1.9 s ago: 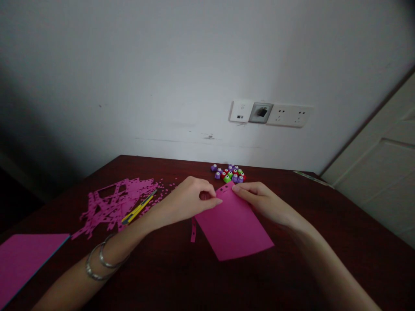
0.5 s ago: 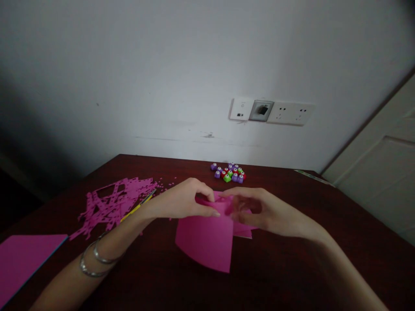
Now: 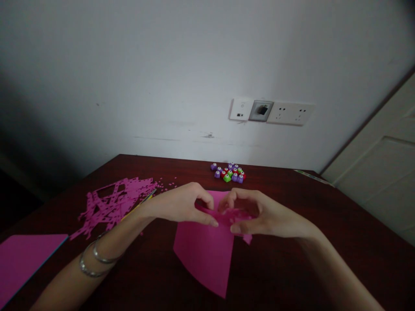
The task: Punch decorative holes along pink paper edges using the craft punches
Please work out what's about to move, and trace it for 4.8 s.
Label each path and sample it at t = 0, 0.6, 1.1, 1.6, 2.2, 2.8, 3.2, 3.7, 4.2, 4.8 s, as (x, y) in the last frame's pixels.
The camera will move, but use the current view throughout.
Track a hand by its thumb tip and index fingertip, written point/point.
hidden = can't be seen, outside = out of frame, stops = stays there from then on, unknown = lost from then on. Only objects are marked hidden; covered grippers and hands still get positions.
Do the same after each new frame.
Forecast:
pink paper sheet: (206, 249) (205, 247) (221, 236) (219, 243) (222, 248) (225, 243) (221, 228) (228, 217) (231, 235) (227, 227)
left hand: (219, 225)/(209, 224) (218, 223)/(207, 221) (227, 215)/(223, 220) (228, 217)/(226, 221) (229, 214)/(229, 217) (228, 211)/(229, 212) (225, 196)/(224, 201) (225, 190)/(226, 194) (228, 215)/(221, 220) (224, 207)/(219, 211)
right hand: (233, 232)/(232, 216) (233, 215)/(233, 226) (228, 211)/(230, 222) (226, 205)/(232, 221) (226, 202)/(231, 217) (226, 200)/(236, 215) (231, 194)/(223, 192) (230, 193)/(238, 210) (236, 187)/(242, 201) (242, 189)/(252, 205)

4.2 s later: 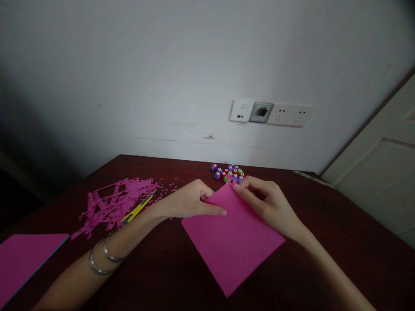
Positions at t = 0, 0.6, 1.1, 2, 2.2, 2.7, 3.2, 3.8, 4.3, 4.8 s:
pink paper sheet: (231, 235) (227, 227) (230, 229) (239, 208) (246, 232) (246, 263) (251, 270) (242, 269) (234, 264) (234, 249)
punched pink paper strip: hidden hidden hidden hidden hidden hidden hidden hidden (211, 261) (197, 266)
left hand: (228, 215)/(221, 220) (224, 207)/(219, 212) (225, 204)/(221, 208) (214, 182)/(207, 188) (218, 187)/(212, 189) (234, 215)/(226, 223) (235, 218)/(225, 227) (235, 232)/(225, 237) (233, 218)/(225, 227) (233, 223)/(222, 226)
right hand: (236, 188)/(242, 201) (242, 190)/(252, 206) (245, 186)/(251, 201) (252, 193)/(247, 190) (242, 208)/(240, 213) (234, 229)/(234, 237) (236, 238)/(240, 246) (232, 246)/(254, 248) (234, 240)/(244, 252) (236, 235)/(233, 231)

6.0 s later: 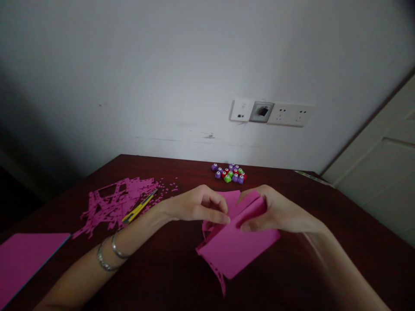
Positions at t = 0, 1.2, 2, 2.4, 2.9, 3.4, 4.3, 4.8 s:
pink paper sheet: (239, 240) (252, 258) (245, 247) (235, 251) (239, 269) (248, 260) (260, 215) (240, 198)
punched pink paper strip: (206, 244) (206, 249) (211, 241) (211, 245) (211, 254) (203, 239) (124, 154) (123, 169)
left hand: (229, 224)/(221, 225) (232, 230)/(224, 231) (235, 227)/(227, 229) (238, 235)/(231, 238) (243, 243)/(229, 242) (227, 224)/(219, 229) (126, 152)/(127, 154) (121, 162)/(124, 159)
right hand: (243, 231)/(238, 221) (249, 239)/(241, 229) (249, 237)/(242, 229) (240, 247)/(236, 242) (244, 254)/(237, 250) (243, 243)/(248, 245) (257, 192)/(257, 195) (251, 186)/(252, 188)

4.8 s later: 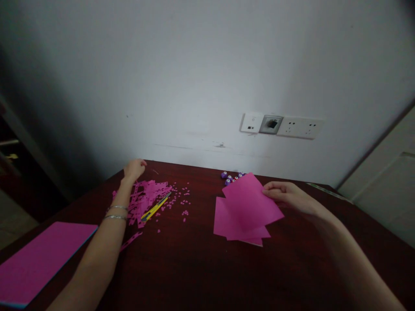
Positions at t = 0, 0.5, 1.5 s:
pink paper sheet: (252, 203) (244, 217) (235, 218)
punched pink paper strip: (144, 171) (155, 178) (155, 178)
left hand: (142, 165)/(145, 163) (196, 176)/(196, 175) (233, 200)/(223, 198)
right hand: (262, 192)/(263, 195) (258, 211)/(261, 214) (247, 224)/(256, 217)

